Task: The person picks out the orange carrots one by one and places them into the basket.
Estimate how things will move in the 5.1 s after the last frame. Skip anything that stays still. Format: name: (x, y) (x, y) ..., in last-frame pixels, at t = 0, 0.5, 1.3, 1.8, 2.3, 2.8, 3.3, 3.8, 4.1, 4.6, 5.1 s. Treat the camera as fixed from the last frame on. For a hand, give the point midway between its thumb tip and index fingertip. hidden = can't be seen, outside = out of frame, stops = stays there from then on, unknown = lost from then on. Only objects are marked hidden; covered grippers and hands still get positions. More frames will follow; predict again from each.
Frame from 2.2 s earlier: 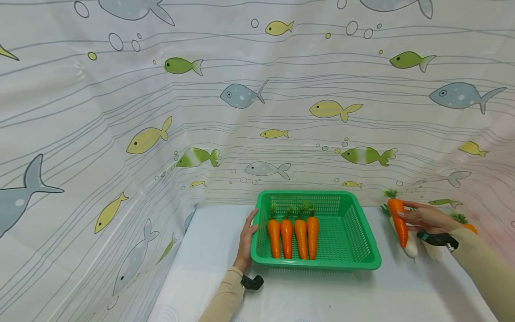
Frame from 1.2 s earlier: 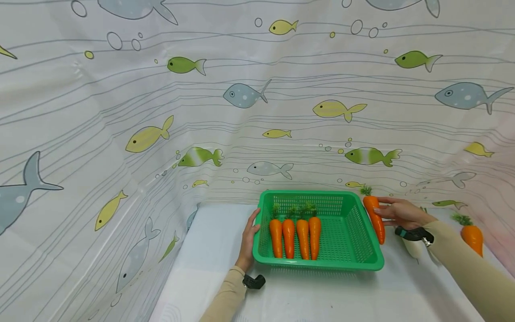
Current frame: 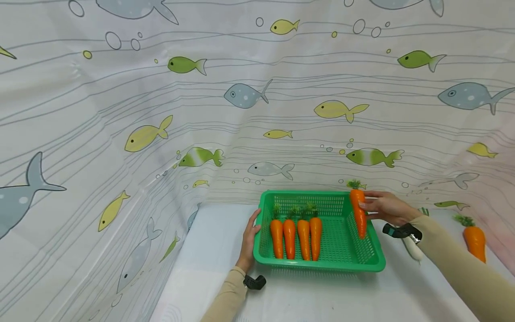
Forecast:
dark orange carrot: (359, 212) (345, 217) (333, 228) (334, 233) (333, 235) (332, 236) stops
right hand: (356, 199) (342, 205) (331, 216) (330, 223) (327, 226) (325, 228) (320, 230) (320, 232) (320, 232) (320, 232) (323, 223)

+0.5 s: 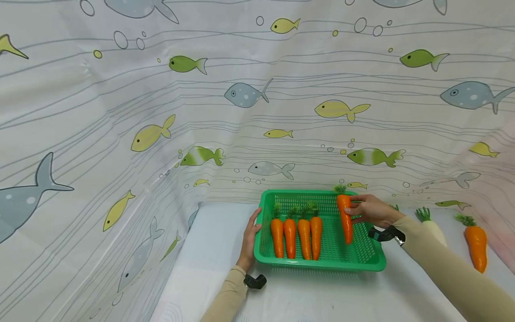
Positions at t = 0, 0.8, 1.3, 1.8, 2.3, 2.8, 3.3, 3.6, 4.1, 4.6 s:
dark orange carrot: (345, 216) (334, 227) (334, 233) (334, 234) (332, 236) stops
right hand: (343, 205) (332, 215) (331, 223) (328, 226) (325, 228) (321, 230) (320, 232) (321, 232) (321, 231) (323, 223)

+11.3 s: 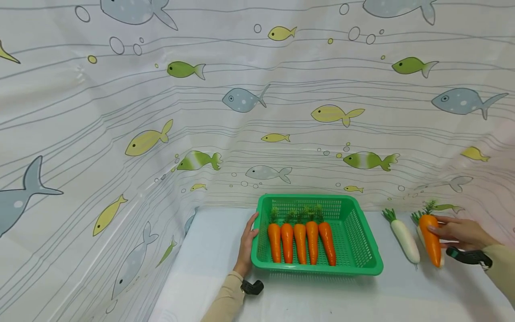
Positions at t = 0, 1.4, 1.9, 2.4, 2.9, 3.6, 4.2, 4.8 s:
large orange carrot: (431, 238) (379, 228) (367, 226) (357, 225) (351, 224) (342, 230) (341, 235) (339, 238)
right hand: (430, 223) (374, 213) (363, 209) (353, 209) (348, 208) (337, 215) (334, 219) (332, 224)

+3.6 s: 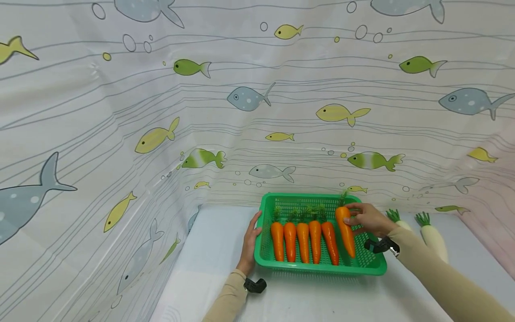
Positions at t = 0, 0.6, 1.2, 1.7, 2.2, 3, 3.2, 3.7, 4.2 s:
large orange carrot: (346, 230) (344, 235) (343, 238) (345, 239) stops
right hand: (340, 215) (338, 219) (335, 224) (337, 226) (338, 229) (337, 234) (337, 233) (338, 232) (339, 227)

